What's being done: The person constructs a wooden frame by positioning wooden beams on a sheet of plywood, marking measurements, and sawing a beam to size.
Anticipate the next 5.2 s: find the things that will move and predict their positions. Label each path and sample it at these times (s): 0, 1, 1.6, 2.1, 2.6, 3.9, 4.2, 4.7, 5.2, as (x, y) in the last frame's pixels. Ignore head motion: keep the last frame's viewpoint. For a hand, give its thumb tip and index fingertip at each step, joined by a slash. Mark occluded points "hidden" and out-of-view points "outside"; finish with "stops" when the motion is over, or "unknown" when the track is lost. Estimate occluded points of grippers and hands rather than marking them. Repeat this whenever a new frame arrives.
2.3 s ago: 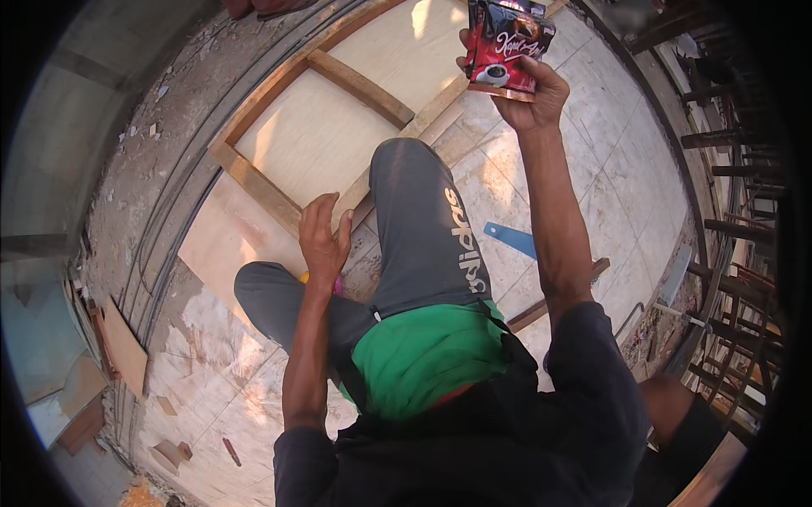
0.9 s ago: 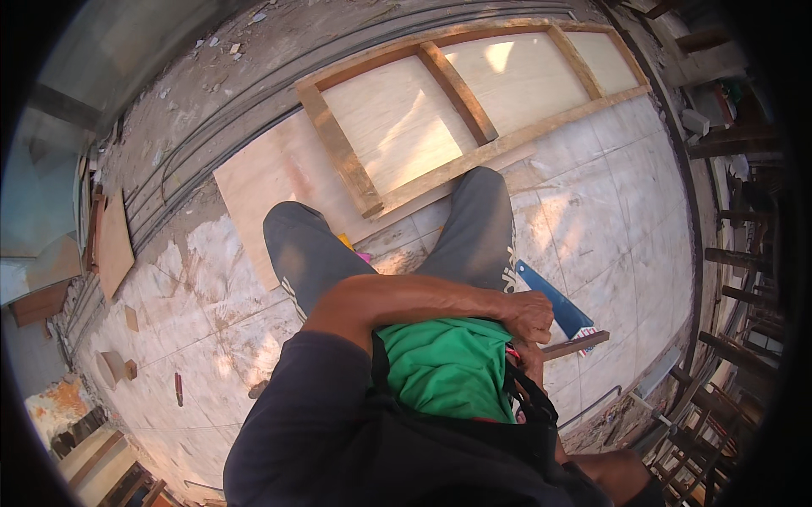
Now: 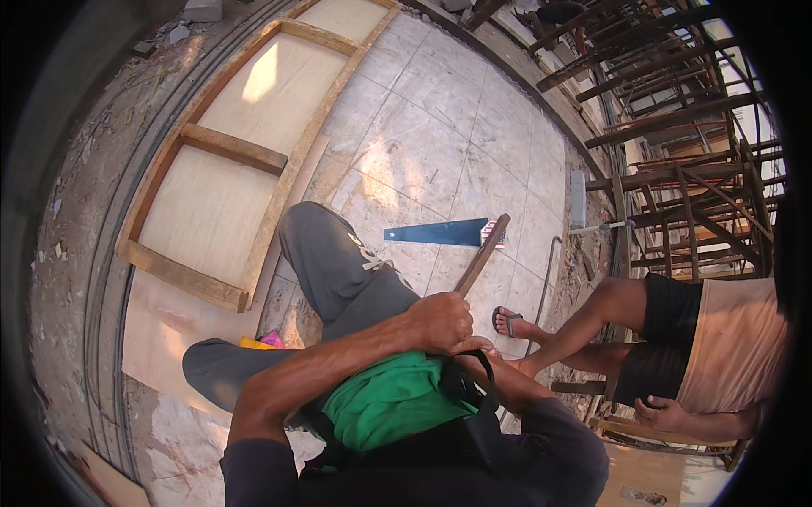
left hand: (484, 350)/(452, 336) (468, 354)/(447, 330) (432, 352)/(434, 344) (299, 466)/(312, 458) (345, 483)/(354, 487) (185, 294)/(187, 288) (156, 254)/(153, 272) (180, 245)/(155, 260) (185, 243)/(155, 259)
right hand: (463, 377)/(454, 372) (470, 383)/(461, 378) (387, 243)/(372, 242) (218, 318)/(211, 317) (195, 354)/(192, 351) (192, 268)/(198, 264) (215, 267)/(215, 264) (224, 268)/(219, 268) (216, 255)/(214, 254)

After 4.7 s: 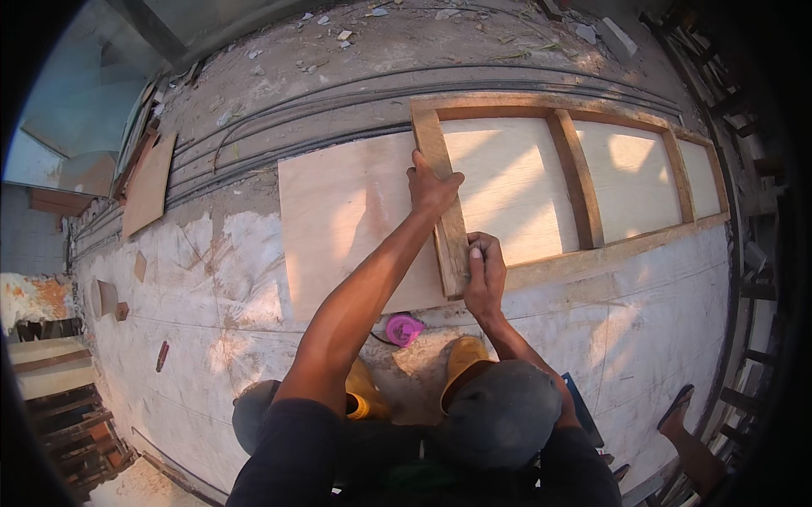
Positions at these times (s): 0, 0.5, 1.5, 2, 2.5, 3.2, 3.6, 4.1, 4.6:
short light wooden beam: (443, 200) (440, 202) (438, 204) (452, 204) (452, 212) (442, 208) (454, 202) (457, 189) (457, 189)
small metal nail: hidden (483, 236) hidden hidden hidden hidden (504, 232) (448, 210) (436, 212)
left hand: (458, 178)/(422, 155) (466, 184)/(425, 156) (454, 191)/(422, 165) (464, 190)/(419, 161) (464, 188)/(418, 160) (462, 186)/(425, 165) (476, 177)/(419, 155) (441, 215)/(446, 204) (427, 207)/(438, 205)
right hand: (477, 250)/(471, 243) (486, 233)/(483, 229) (463, 280)/(461, 281) (477, 276)/(459, 272) (483, 270)/(483, 272) (477, 266)/(473, 264) (508, 235)/(507, 235) (451, 209)/(450, 200) (429, 219)/(441, 204)

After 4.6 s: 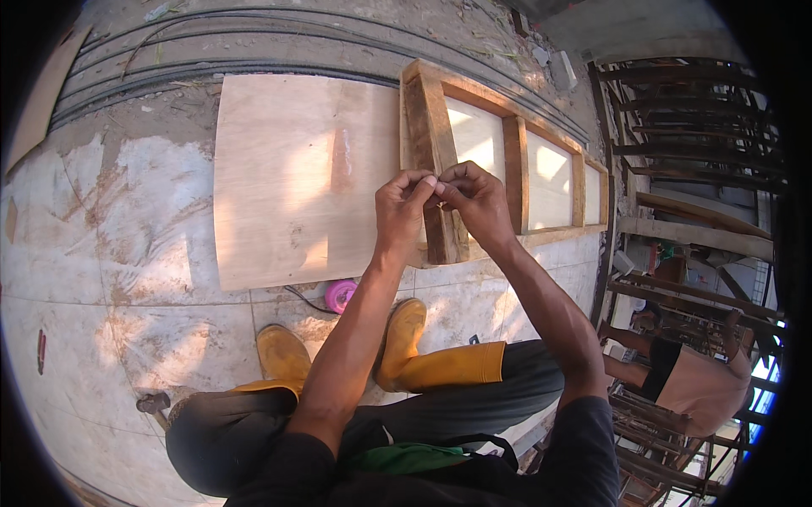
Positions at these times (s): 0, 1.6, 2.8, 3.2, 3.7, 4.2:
small metal nail: (438, 183) (418, 237) (420, 238) (420, 239) (419, 246) (412, 237)
left hand: (429, 175)/(434, 175) (413, 242)/(418, 239) (423, 246)/(425, 244) (421, 243)/(426, 239) (416, 245)/(423, 243) (415, 239)/(417, 237)
right hand: (438, 189)/(445, 177) (448, 217)/(460, 197) (446, 216)/(455, 199) stops

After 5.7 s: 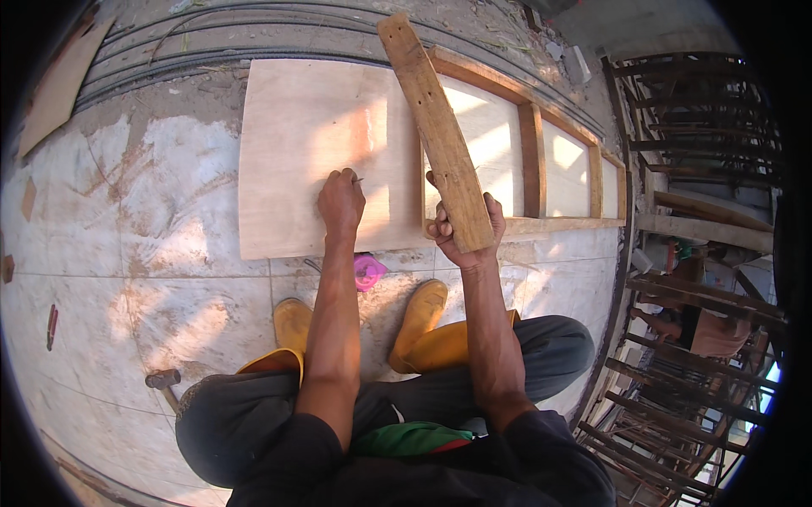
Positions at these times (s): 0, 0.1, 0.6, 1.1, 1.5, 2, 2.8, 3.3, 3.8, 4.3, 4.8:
short light wooden beam: (438, 129) (436, 130) (333, 135) (279, 162) (218, 177) (147, 326) (183, 261) (179, 239) (181, 237) (167, 234) (187, 258)
hand saw with red and white handle: hidden hidden hidden (500, 366) (500, 366) (500, 366) (500, 366) (500, 366) (500, 366) (500, 366) (472, 363)
dark brown wooden stick: hidden hidden hidden hidden hidden hidden (550, 430) (485, 405) (474, 421) (461, 428) (461, 428)
left hand: (358, 182)/(354, 180) (357, 181)/(351, 178) (423, 192)/(428, 135) (367, 221)/(342, 180) (287, 176)/(269, 151) (154, 260)/(150, 266) (188, 240)/(181, 251) (186, 229)/(176, 236) (185, 222)/(173, 229) (185, 226)/(173, 232) (204, 245)/(199, 248)
right hand: (493, 196)/(442, 182) (486, 193)/(427, 179) (416, 185)/(375, 188) (358, 180)/(321, 198) (367, 126)/(327, 123) (296, 188)/(285, 184) (598, 223)/(604, 202) (467, 404)/(477, 406) (438, 410)/(454, 415) (481, 407)/(500, 404) (469, 409)/(476, 407)

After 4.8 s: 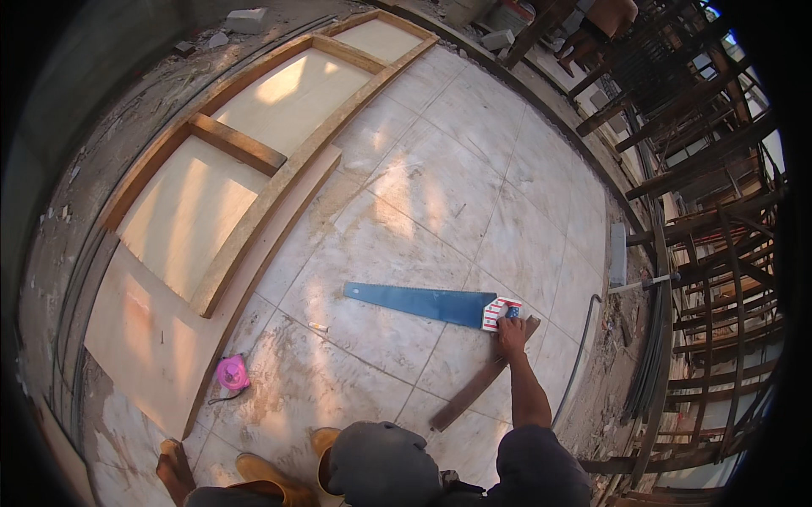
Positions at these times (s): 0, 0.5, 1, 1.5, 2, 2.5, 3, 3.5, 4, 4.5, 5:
short light wooden beam: (175, 464) (188, 477) stops
hand saw with red and white handle: (438, 305) (435, 272) (149, 301) (180, 455) (202, 487) (202, 495) (181, 481) (183, 479) (199, 491) (212, 497) (178, 470)
left hand: (172, 449)/(176, 453) (171, 437)/(170, 434) (170, 443)/(166, 438) (172, 445)/(171, 444) (169, 444)/(173, 449) (170, 444)/(174, 445) (170, 447)/(176, 449) (167, 448)/(175, 449) (168, 448)/(177, 450) (171, 451)/(179, 453) (168, 447)/(173, 453)
right hand: (501, 329)/(505, 320) (492, 306)/(492, 311) (207, 398)/(196, 360) (221, 472)/(203, 456) (265, 494)/(241, 480) outside/(242, 487) (245, 498)/(218, 479) (247, 496)/(220, 477) (271, 499)/(243, 483) (288, 504)/(261, 488) (231, 481)/(205, 467)

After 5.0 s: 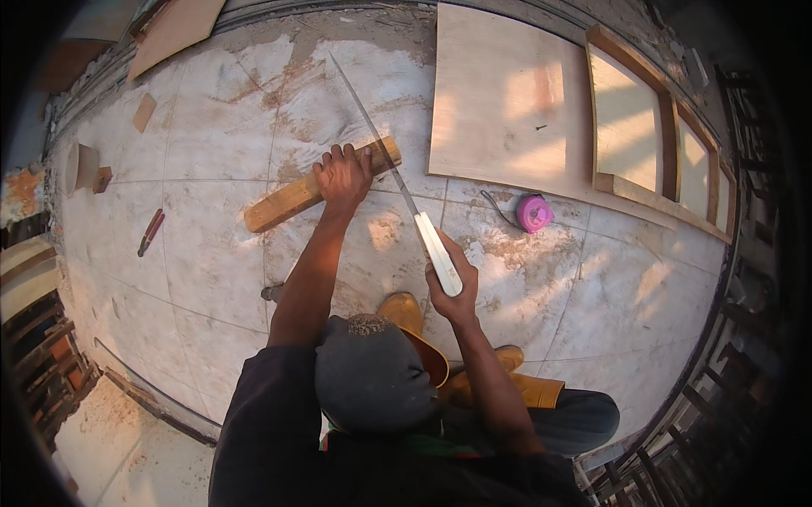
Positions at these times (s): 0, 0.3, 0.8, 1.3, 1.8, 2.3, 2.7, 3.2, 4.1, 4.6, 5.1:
short light wooden beam: (321, 185) (317, 181) (314, 170) (317, 172) (317, 172) (316, 172) (316, 171) (314, 172) (315, 171) (321, 165) (321, 167)
hand saw with red and white handle: (403, 190) (401, 191) (411, 206) (389, 176) (390, 162) (416, 223) (416, 230) (408, 213) (401, 196) (396, 157) (388, 142)
left hand: (367, 148)/(352, 153) (359, 134)/(349, 148) (347, 121)/(341, 132) (346, 132)/(339, 140) (361, 123)/(343, 136) (357, 125)/(344, 135) (351, 126)/(344, 134) (351, 128)/(346, 135) (351, 127)/(346, 134) stops
right hand: (432, 265)/(437, 229) (433, 275)/(441, 237) (442, 287)/(450, 250) (418, 262)/(424, 218) (418, 244)/(426, 204) (440, 311)/(450, 279) (442, 315)/(452, 281) (436, 297)/(445, 263) (424, 278)/(434, 245) (417, 241)/(427, 207) (405, 224)/(414, 196)

